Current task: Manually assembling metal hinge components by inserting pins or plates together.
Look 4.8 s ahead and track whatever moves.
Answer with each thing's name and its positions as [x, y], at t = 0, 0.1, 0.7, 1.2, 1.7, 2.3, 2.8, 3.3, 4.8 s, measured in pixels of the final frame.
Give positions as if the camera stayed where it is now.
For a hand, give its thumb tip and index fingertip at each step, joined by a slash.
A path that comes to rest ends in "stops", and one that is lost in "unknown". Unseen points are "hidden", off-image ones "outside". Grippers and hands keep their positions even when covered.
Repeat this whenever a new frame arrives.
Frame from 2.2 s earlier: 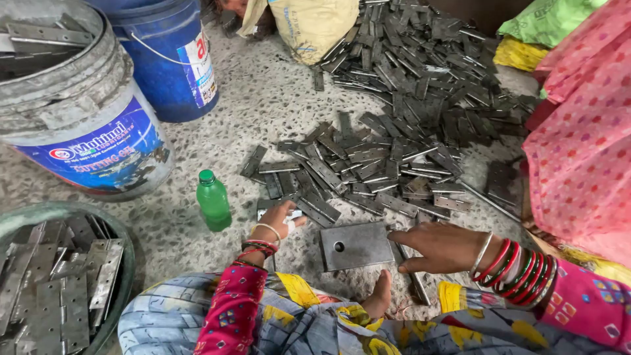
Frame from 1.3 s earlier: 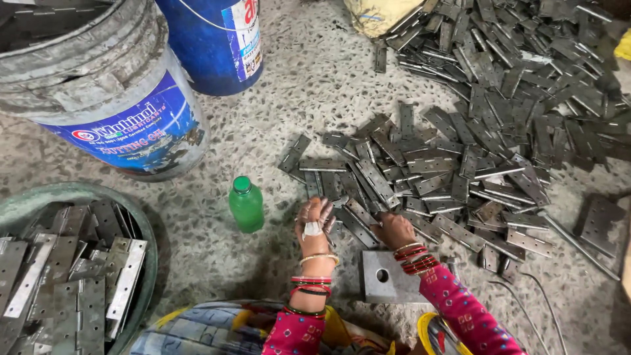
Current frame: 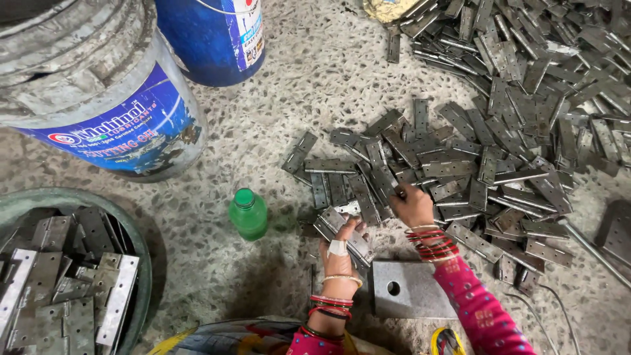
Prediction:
stack of metal hinges: [343, 237] [345, 236] [349, 236] [370, 245] [365, 240] [355, 247] [359, 243] [355, 245] [352, 242]
steel hinge: [387, 183] [394, 188] [420, 263] hidden hidden hidden hidden hidden hidden
steel hinge: hidden hidden [391, 188] [386, 177] [413, 210] [420, 247] hidden hidden hidden
steel hinge: hidden hidden hidden hidden hidden [388, 187] [388, 187] [388, 187] [382, 206]
left hand: [351, 224]/[346, 216] [350, 222]/[348, 217] [359, 223]/[354, 216] [367, 232]/[359, 229] [358, 225]/[368, 215] [358, 224]/[346, 220] [362, 228]/[352, 224] [359, 229]/[356, 221] [347, 219]/[344, 215]
right hand: [391, 198]/[397, 189] [405, 205]/[410, 196] [428, 265]/[427, 257] [372, 195]/[388, 192] [428, 227]/[431, 218] [429, 259]/[428, 252] [365, 217]/[377, 199] [381, 220]/[390, 205] [403, 217]/[400, 210]

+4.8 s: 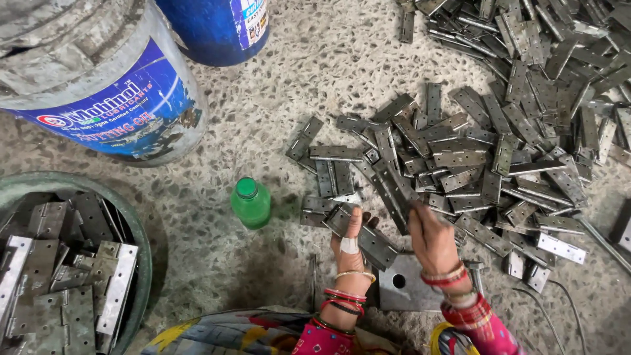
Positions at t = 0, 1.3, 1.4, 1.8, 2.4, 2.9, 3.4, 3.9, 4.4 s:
stack of metal hinges: [361, 237] [367, 241] [364, 238] [367, 241] [384, 248] [383, 247] [381, 246] [385, 249] [383, 252]
steel hinge: hidden [453, 203] [443, 233] [441, 233] hidden hidden hidden hidden hidden
left hand: [357, 213]/[353, 209] [356, 215]/[352, 219] [353, 215]/[351, 222] [360, 216]/[355, 214] [385, 226]/[384, 223] [387, 231]/[386, 223] [380, 221]/[376, 220] [385, 228]/[384, 223] [386, 229]/[386, 225]
right hand: [415, 213]/[411, 205] [461, 230]/[469, 224] [442, 260]/[448, 259] [455, 249]/[458, 246] [445, 230]/[458, 223] [439, 238]/[452, 220] [446, 230]/[452, 226] [466, 236]/[482, 224] [483, 249]/[490, 243]

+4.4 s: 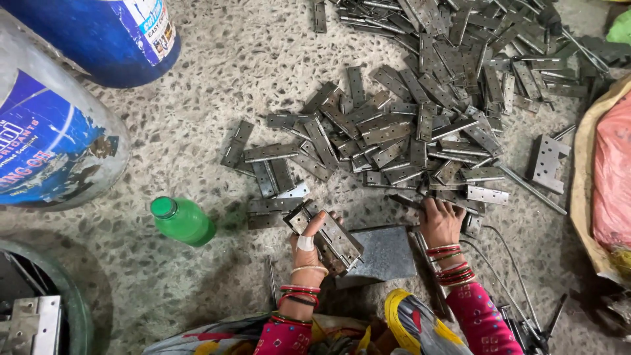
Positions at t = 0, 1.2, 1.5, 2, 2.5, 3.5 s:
stack of metal hinges: [324, 238] [332, 243] [337, 244] [397, 244] [393, 241] [391, 243]
small metal hammer: [429, 271] hidden hidden [418, 258] [456, 243] [431, 256]
steel hinge: [407, 202] [355, 227] hidden hidden hidden hidden
left hand: [322, 215]/[324, 211] [323, 219]/[327, 214] [339, 227]/[334, 219] [408, 260]/[390, 224] stops
right hand: [422, 211]/[426, 204] [371, 227]/[369, 221] [386, 245]/[392, 237] [423, 283]/[434, 279] [466, 278]/[463, 271] [443, 291]/[450, 269]

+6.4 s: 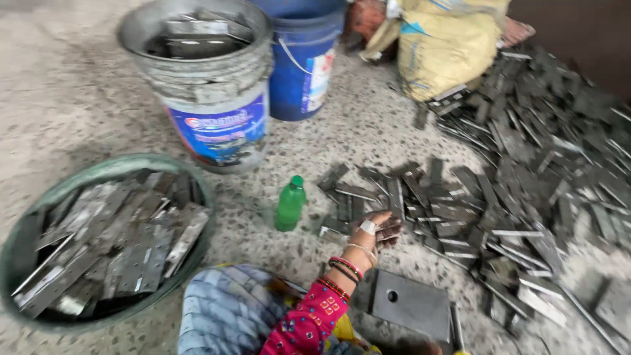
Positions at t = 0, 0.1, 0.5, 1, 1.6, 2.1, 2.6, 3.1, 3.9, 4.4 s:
stack of metal hinges: hidden hidden hidden hidden [501, 296] [492, 275] [434, 295] [435, 302] [450, 269] [398, 254]
left hand: [385, 213]/[388, 215] [391, 227]/[392, 227] [413, 263]/[412, 262] [418, 270]/[416, 268] [423, 274]/[420, 270] [421, 274]/[418, 269] [424, 273]/[417, 267] [427, 273]/[419, 267] [419, 256]/[408, 254] [405, 259]/[397, 259]

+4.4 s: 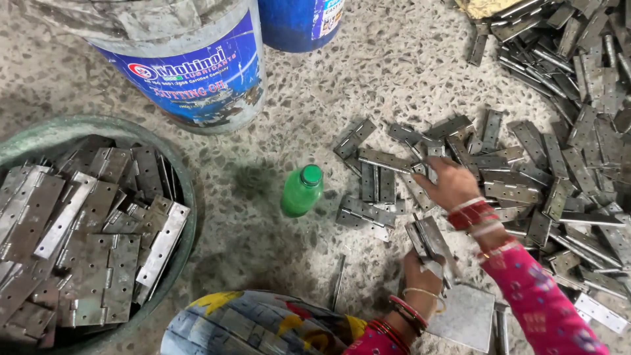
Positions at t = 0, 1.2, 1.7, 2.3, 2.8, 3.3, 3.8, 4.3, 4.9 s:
stack of metal hinges: [432, 247] [420, 248] [424, 246] [436, 258] [430, 253] [424, 248] [421, 249] [409, 248] [414, 243]
steel hinge: [385, 161] [479, 237] [457, 288] hidden hidden hidden hidden hidden hidden
steel hinge: [378, 183] [378, 183] [378, 183] [378, 183] [378, 168] [462, 192] hidden hidden hidden
steel hinge: hidden hidden hidden hidden hidden [385, 177] [385, 177] [388, 173] [430, 261]
left hand: [441, 255]/[430, 251] [440, 253]/[432, 247] [447, 252]/[434, 248] [454, 260]/[445, 255] [439, 254]/[443, 252] [444, 247]/[437, 247] [439, 252]/[434, 246] [427, 248]/[419, 241] [426, 241]/[419, 236]
right hand: [414, 178]/[427, 163] [484, 251]/[488, 245] [458, 302]/[466, 285] [471, 221]/[478, 219] [358, 187]/[376, 174] [473, 205]/[473, 196] [434, 205]/[439, 200] [401, 186]/[407, 181] [443, 280]/[443, 264]

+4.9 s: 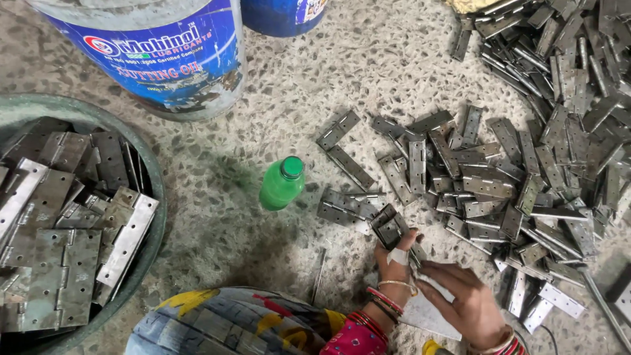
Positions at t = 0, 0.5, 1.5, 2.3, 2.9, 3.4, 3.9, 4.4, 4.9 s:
stack of metal hinges: [396, 235] hidden hidden [408, 242] [396, 244] [399, 250] [397, 242] [387, 237] [397, 246]
steel hinge: [350, 168] [350, 168] [350, 168] [350, 168] [345, 159] [401, 174] hidden hidden hidden
steel hinge: hidden hidden hidden [357, 199] [357, 199] [357, 199] [357, 199] [350, 193] [413, 191]
left hand: [409, 233]/[401, 228] [393, 244]/[401, 239] [404, 248]/[394, 239] [407, 229]/[404, 223] [412, 241]/[404, 235] [410, 232]/[405, 232] [409, 233]/[400, 228] [404, 234]/[393, 227] [407, 235]/[396, 231]
right hand: [426, 274]/[426, 257] [341, 217]/[343, 188] [354, 218]/[363, 188] [437, 233]/[434, 228] [353, 181]/[359, 159] [412, 179]/[422, 176] [423, 206]/[427, 203] [360, 210]/[357, 184] [424, 197]/[424, 191]

